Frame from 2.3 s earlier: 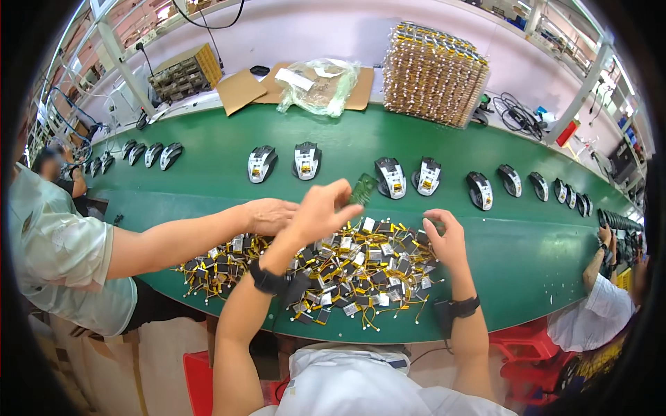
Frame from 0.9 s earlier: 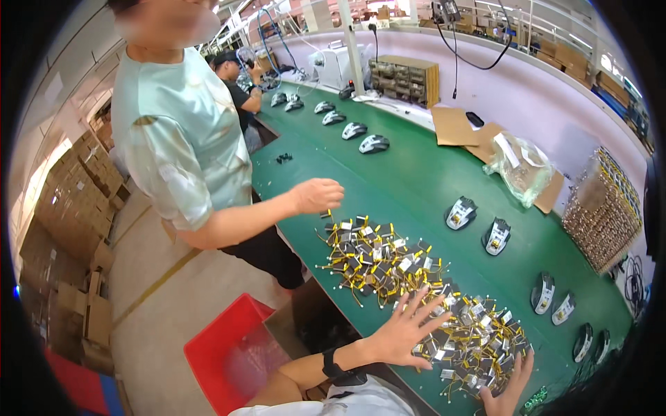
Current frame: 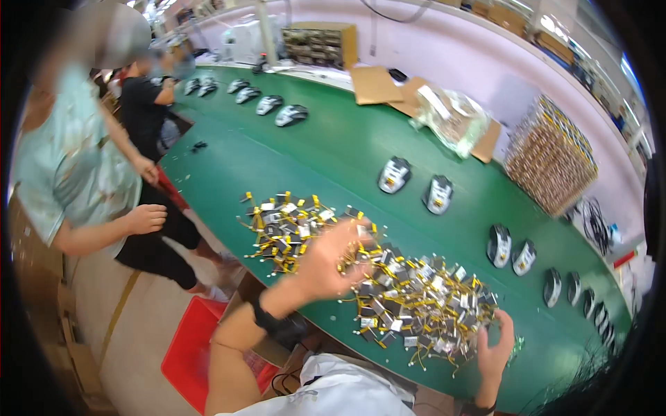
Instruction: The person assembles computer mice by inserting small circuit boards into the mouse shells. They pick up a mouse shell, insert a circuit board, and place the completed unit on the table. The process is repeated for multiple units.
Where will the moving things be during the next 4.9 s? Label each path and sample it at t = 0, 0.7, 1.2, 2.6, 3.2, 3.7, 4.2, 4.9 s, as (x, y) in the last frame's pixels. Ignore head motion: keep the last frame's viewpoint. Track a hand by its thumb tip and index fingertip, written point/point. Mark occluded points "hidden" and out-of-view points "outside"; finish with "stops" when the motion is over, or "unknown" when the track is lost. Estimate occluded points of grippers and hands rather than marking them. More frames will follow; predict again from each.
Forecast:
black and silver mouse shell: (291, 114) (289, 115) (304, 118) (464, 278) (446, 265) (452, 259) (477, 257) (482, 263)
left hand: (368, 265)/(367, 237) (283, 119)/(270, 106) (307, 126)/(289, 117) (427, 253)/(460, 257) (421, 250)/(452, 252) (413, 245)/(443, 245) (403, 262)/(436, 238) (400, 268)/(435, 243)
right hand: (482, 331)/(496, 313) (498, 324)/(511, 312) (493, 332)/(505, 322) (458, 319)/(458, 313) (450, 309)/(449, 299) (451, 309)/(440, 305) (433, 309)/(425, 321) (426, 305)/(421, 313)

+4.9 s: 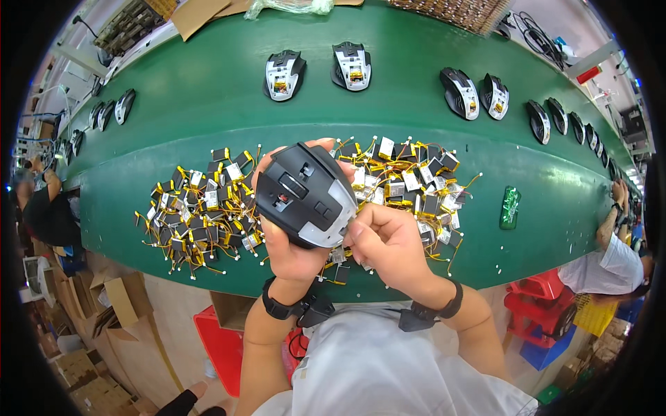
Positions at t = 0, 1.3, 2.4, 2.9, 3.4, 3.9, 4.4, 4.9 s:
black and silver mouse shell: (306, 197) (318, 185) (294, 239) (288, 231) (300, 232) (303, 201) (293, 186) (297, 186)
small silver battery with wires: hidden hidden hidden hidden hidden hidden (381, 216) (356, 216)
left hand: (246, 224)/(300, 142) (282, 172)/(300, 114) (311, 293)/(251, 224) (290, 274)/(244, 202) (310, 275)/(273, 197) (298, 248)/(298, 138) (270, 217)/(289, 119) (275, 212)/(295, 124)
right hand: (348, 225)/(348, 238) (368, 228)/(369, 221) (352, 217)/(361, 210) (352, 218)/(340, 212) (352, 210)/(343, 211) (353, 216)/(346, 219) (383, 233)/(378, 196) (358, 217)/(351, 197)

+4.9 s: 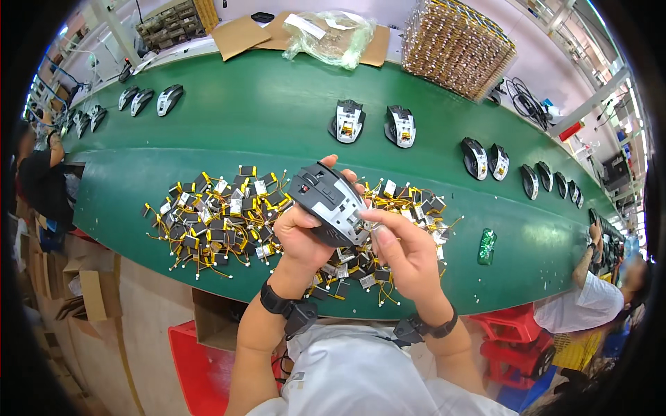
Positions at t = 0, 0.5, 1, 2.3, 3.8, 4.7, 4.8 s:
black and silver mouse shell: (329, 205) (308, 202) (309, 207) (298, 205) (282, 206) (324, 227) (324, 226)
small silver battery with wires: (374, 235) (354, 227) (353, 231) (336, 226) (329, 233) (340, 253) (340, 252)
left hand: (310, 221)/(334, 157) (301, 224)/(319, 154) (307, 243)/(313, 161) (295, 224)/(320, 164) (287, 232)/(307, 163) (306, 237)/(348, 198) (305, 237)/(345, 199)
right hand: (376, 235)/(371, 220) (361, 232)/(357, 212) (364, 231)/(367, 226) (342, 233)/(349, 225) (341, 245)/(352, 205) (346, 254)/(325, 183) (346, 253)/(323, 182)

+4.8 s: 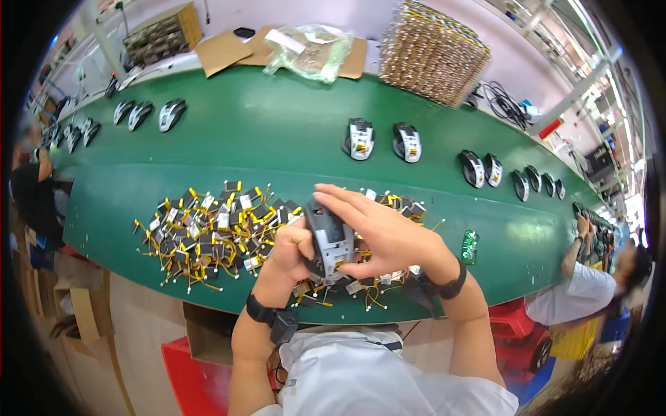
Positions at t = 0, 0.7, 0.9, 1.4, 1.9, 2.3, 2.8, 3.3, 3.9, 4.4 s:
black and silver mouse shell: (329, 239) (343, 138) (356, 140) stops
black and silver mouse shell: (172, 114) (172, 114) (172, 114) (172, 114) (194, 97) (273, 120) (359, 166) (342, 181) (308, 171) (310, 189)
small silver battery with wires: (339, 264) (358, 198) (362, 183) (370, 151) stops
left hand: (304, 250)/(342, 210) (273, 199)/(282, 171) (286, 206)/(289, 177) (201, 118)/(201, 111) (202, 116)/(182, 106) (272, 140)/(251, 111) (286, 138)/(319, 144) (312, 172)/(332, 168) (295, 170)/(332, 146) (282, 165)/(322, 145)
right hand: (346, 265)/(322, 195) (332, 150)/(312, 119) (338, 151)/(324, 112) (468, 254)/(478, 231) (489, 275)/(497, 251) (427, 210)/(430, 206) (398, 203)/(394, 200) (379, 217)/(373, 209) (373, 220)/(373, 216) (381, 236)/(362, 220)

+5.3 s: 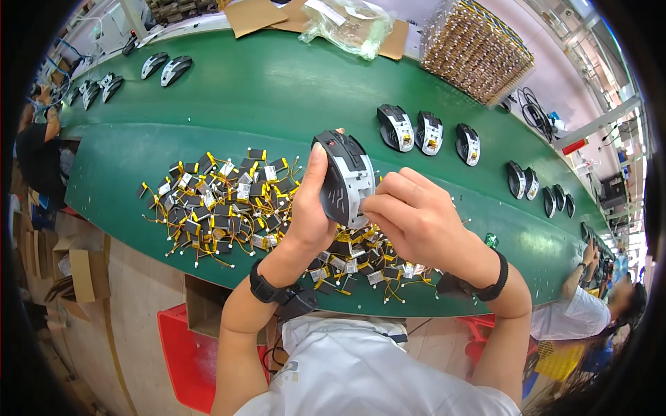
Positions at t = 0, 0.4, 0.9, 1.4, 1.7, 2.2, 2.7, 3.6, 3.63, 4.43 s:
black and silver mouse shell: (344, 179) (332, 177) (334, 169) (338, 174) (350, 185) (339, 174) (326, 168) (320, 177) (318, 177) (309, 172)
small silver battery with wires: hidden hidden (405, 213) (398, 207) (393, 203) (385, 195) (355, 200) (360, 196) (357, 194) (345, 198)
left hand: (307, 146)/(346, 135) (297, 148)/(336, 140) (285, 143)/(332, 115) (297, 152)/(334, 118) (312, 169)/(350, 125) (296, 144)/(338, 120) (277, 150)/(317, 112) (287, 197)/(292, 122) (286, 200)/(288, 123) (259, 184)/(284, 121)
right hand: (380, 218)/(375, 209) (367, 226)/(363, 210) (387, 219)/(388, 196) (382, 185)/(385, 181) (390, 180)/(388, 173) (375, 210)/(385, 179) (360, 206)/(369, 191) (368, 191)/(375, 190) (366, 190)/(372, 188) (352, 197)/(351, 190)

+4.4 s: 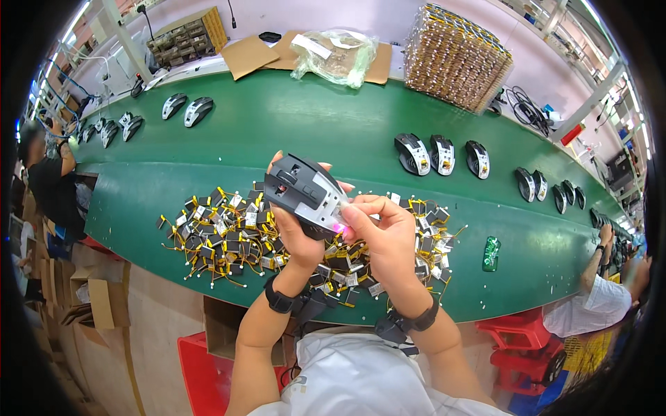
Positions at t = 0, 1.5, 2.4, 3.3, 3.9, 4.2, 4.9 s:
black and silver mouse shell: (307, 196) (311, 194) (335, 204) (389, 137) (403, 145) stops
black and silver mouse shell: (198, 111) (198, 111) (198, 111) (198, 111) (198, 111) (244, 66) (337, 104)
small silver battery with wires: (342, 216) (327, 211) (346, 229) (390, 152) (409, 155) stops
left hand: (265, 209)/(283, 154) (275, 178)/(316, 168) (300, 178)/(342, 168) (286, 162)/(294, 149) (221, 129)/(199, 120) (235, 113)/(217, 91) (283, 135)/(258, 119)
right hand: (348, 215)/(347, 209) (342, 244)/(327, 220) (347, 237)/(330, 183) (392, 154)/(386, 112) (450, 223)/(448, 204) (441, 215)/(450, 209) (436, 195)/(435, 191)

